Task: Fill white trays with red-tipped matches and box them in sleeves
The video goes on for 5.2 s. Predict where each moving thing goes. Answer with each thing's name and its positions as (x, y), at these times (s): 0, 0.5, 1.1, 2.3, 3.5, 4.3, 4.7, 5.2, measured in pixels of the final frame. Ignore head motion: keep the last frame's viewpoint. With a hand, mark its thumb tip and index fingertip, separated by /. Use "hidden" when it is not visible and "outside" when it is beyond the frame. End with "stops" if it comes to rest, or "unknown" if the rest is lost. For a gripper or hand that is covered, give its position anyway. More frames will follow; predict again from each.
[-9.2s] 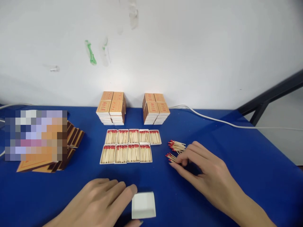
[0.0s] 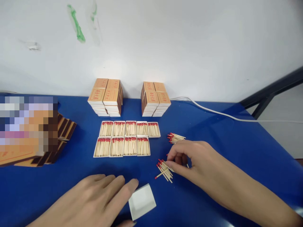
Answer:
small bunch of red-tipped matches: (165, 170) (163, 171) (164, 170) (165, 171) (165, 169) (164, 163) stops
single red-tipped match: (185, 161) (185, 161) (185, 161) (185, 161) hidden (183, 156) (172, 157) (167, 156)
right hand: (164, 159)/(170, 169) (160, 173)/(158, 180) (164, 162)/(166, 171) (183, 151)/(180, 141) (161, 166)/(169, 167) (187, 157)/(192, 160) (176, 152)/(178, 163) (174, 156)/(172, 164)

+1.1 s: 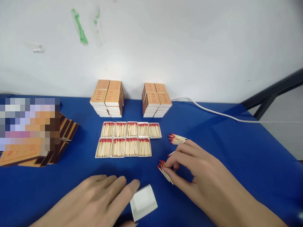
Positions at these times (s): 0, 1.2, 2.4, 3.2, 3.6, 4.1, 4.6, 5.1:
small bunch of red-tipped matches: (165, 171) (166, 171) (166, 170) (165, 163) stops
single red-tipped match: (187, 161) (187, 161) hidden (184, 157) (173, 157) (169, 156) hidden hidden
single red-tipped match: (184, 149) (184, 149) (184, 149) (184, 149) (184, 150) (184, 150) (184, 150) (199, 158)
left hand: (138, 216)/(139, 186) (137, 215)/(138, 186) (137, 214)/(137, 186) (137, 215)/(137, 187) (137, 218)/(137, 182) (138, 221)/(136, 184) (136, 214)/(138, 185) (134, 205)/(137, 182)
right hand: (165, 163)/(167, 171) (185, 152)/(181, 142) (162, 167)/(170, 168) (189, 158)/(193, 161) (177, 152)/(179, 164) (175, 157)/(174, 165) (190, 149)/(190, 155) (202, 154)/(205, 159)

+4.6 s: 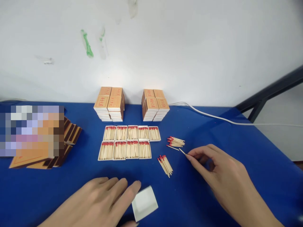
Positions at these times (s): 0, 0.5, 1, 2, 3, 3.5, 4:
single red-tipped match: (183, 153) (197, 160) (190, 155) (170, 154) hidden hidden hidden
left hand: (138, 214)/(139, 187) (135, 208)/(139, 184) (139, 207)/(137, 186) (136, 208)/(137, 186) unknown
right hand: (188, 151)/(189, 157) (199, 156)/(203, 160) (193, 155)/(191, 157) (178, 155)/(177, 164) (180, 145)/(173, 145) (175, 150)/(175, 160) (173, 151)/(178, 160)

